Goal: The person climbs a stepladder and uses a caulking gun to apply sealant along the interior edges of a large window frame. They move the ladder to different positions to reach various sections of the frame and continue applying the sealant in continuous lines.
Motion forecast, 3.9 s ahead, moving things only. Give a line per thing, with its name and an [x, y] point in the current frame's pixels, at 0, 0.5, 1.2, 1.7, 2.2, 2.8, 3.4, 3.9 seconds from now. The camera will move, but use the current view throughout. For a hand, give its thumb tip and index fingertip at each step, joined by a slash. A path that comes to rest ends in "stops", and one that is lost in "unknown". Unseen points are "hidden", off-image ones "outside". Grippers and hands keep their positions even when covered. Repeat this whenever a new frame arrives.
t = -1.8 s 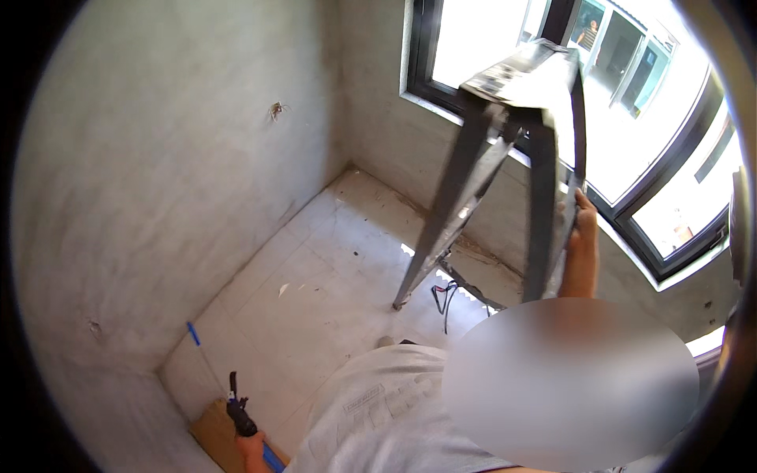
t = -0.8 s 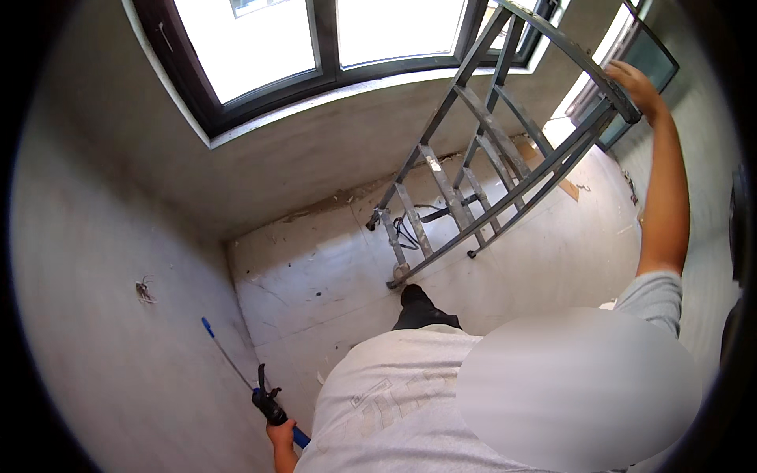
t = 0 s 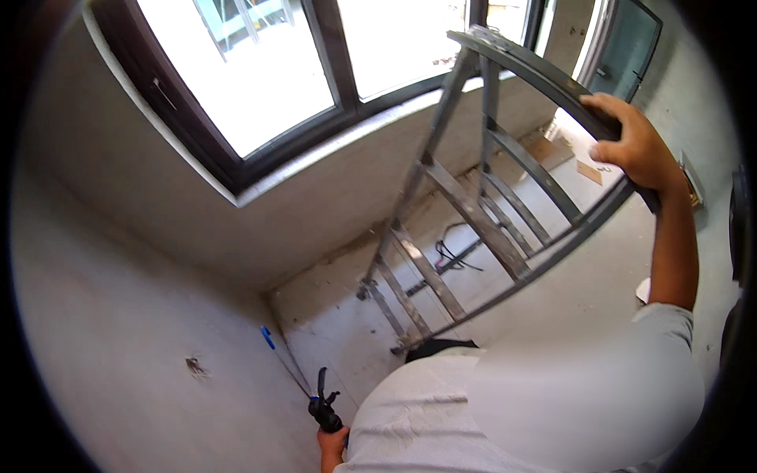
blue and black caulking gun: [330, 421] [291, 399] [269, 342] [275, 289] [274, 231] [322, 213] [390, 196] [431, 109]
left hand: [346, 427]/[337, 424] [306, 401]/[292, 394] [284, 349]/[274, 327] [289, 301]/[282, 274] [294, 251]/[287, 231] [338, 232]/[334, 218] [403, 211]/[392, 198] [440, 123]/[426, 112]
right hand: [602, 153]/[594, 101] [647, 244]/[653, 195] [659, 201]/[656, 206] [648, 221]/[658, 213] [639, 238]/[648, 224] [643, 267]/[645, 262] [622, 279]/[629, 279] [566, 88]/[550, 61]

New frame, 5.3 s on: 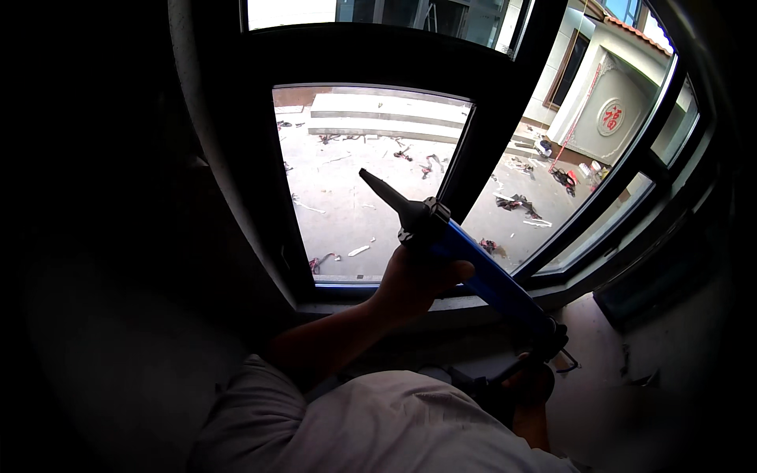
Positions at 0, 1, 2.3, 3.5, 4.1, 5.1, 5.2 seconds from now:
blue and black caulking gun: [491, 281] outside outside outside [413, 23] outside outside
left hand: [464, 268]/[456, 246] outside unknown
right hand: [528, 367]/[522, 367] [585, 50]/[540, 20] outside [477, 18]/[466, 45] [472, 104]/[462, 139] [490, 57]/[465, 59] [488, 13]/[457, 26]

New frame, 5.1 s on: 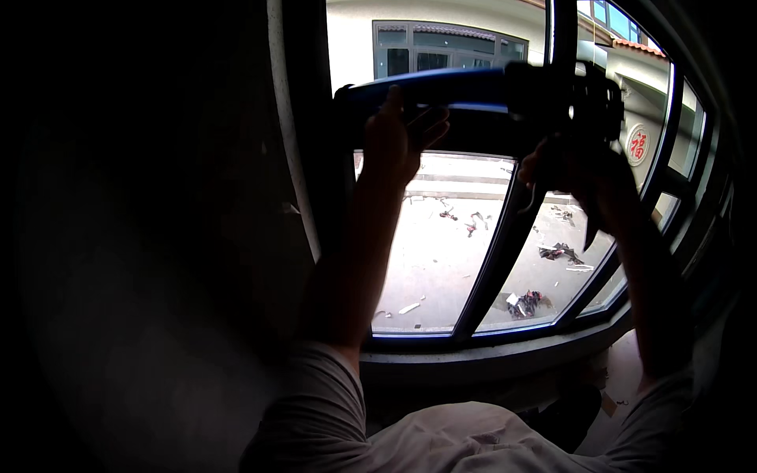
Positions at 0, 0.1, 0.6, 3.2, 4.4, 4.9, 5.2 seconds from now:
blue and black caulking gun: [485, 89] [465, 72] outside [695, 157] [446, 19] [431, 16] [421, 17]
left hand: [408, 94]/[425, 100] [400, 86]/[412, 96] [384, 52]/[363, 42] [654, 166]/[648, 143] outside outside outside
right hand: [570, 160]/[549, 157] [570, 123]/[544, 128] [573, 28]/[565, 19] unknown

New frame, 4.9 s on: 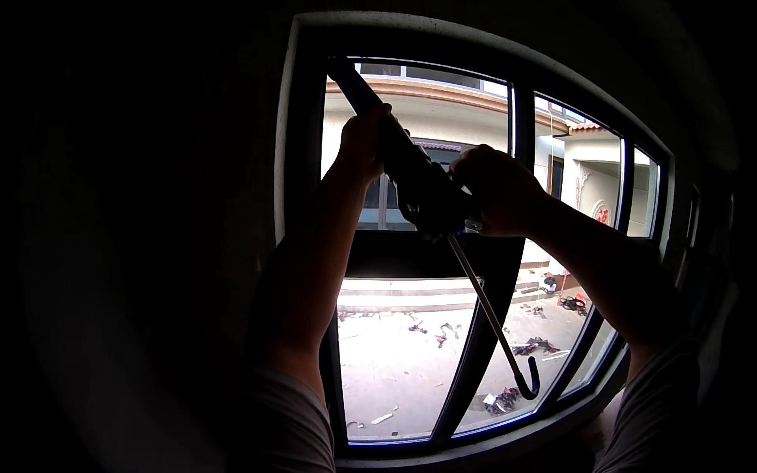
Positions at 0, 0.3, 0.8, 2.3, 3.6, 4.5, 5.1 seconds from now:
blue and black caulking gun: [400, 154] [392, 156] [376, 160] [543, 183] [526, 193] [488, 190] [484, 190]
left hand: [387, 107]/[391, 115] [377, 108]/[383, 113] [360, 106]/[375, 117] [540, 141]/[540, 147] [531, 146]/[531, 156] [509, 175]/[485, 128] [502, 173]/[482, 120]
right hand: [467, 216]/[459, 175] [462, 198]/[464, 178] [455, 212]/[456, 176] [590, 241]/[601, 225] [556, 264]/[555, 211] [491, 248]/[507, 235] [491, 246]/[505, 235]

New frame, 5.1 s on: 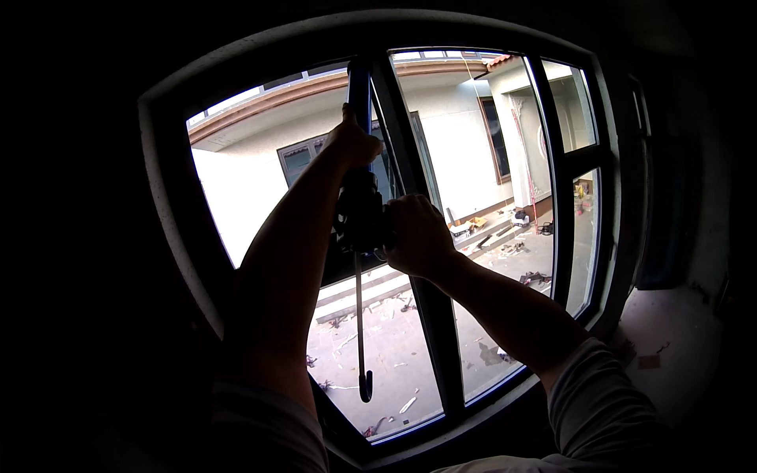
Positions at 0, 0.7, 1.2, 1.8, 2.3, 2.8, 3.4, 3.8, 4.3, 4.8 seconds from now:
blue and black caulking gun: [358, 177] [317, 192] [244, 220] [198, 239] [192, 243] [215, 237] [327, 205] [342, 195] [338, 183] [322, 185]
left hand: [375, 151]/[341, 107] [330, 163]/[298, 119] [261, 190]/[226, 148] [208, 214]/[180, 174] [205, 217]/[175, 182] [226, 209]/[186, 183] [344, 181]/[307, 136] [360, 170]/[325, 124] [356, 158]/[326, 113] [340, 159]/[314, 110]
right hand: [385, 230]/[393, 215] [348, 252]/[362, 239] [281, 280]/[294, 267] [238, 296]/[251, 281] [238, 324]/[222, 261] [276, 286]/[263, 245] [370, 269]/[366, 227] [381, 258]/[378, 216] [370, 249]/[373, 210] [357, 252]/[366, 238]

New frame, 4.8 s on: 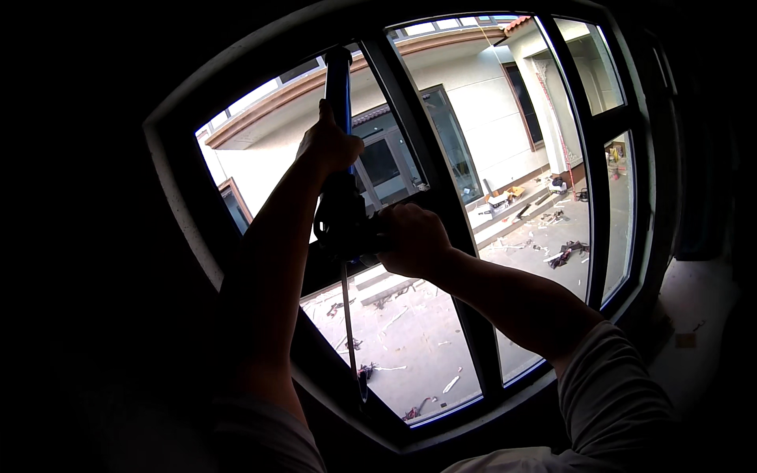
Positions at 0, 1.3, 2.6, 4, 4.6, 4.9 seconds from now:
blue and black caulking gun: [338, 175] [233, 239] [409, 308] [353, 292] [295, 149] [274, 137]
left hand: [353, 147]/[320, 101] [241, 213]/[206, 180] [434, 386]/[415, 354] [247, 232]/[300, 229] [256, 123]/[277, 130] [238, 119]/[256, 122]
right hand: [382, 240]/[389, 224] [278, 291]/[288, 272] [392, 342]/[387, 324] [433, 376]/[427, 343] [347, 209]/[346, 221] [293, 184]/[310, 198]

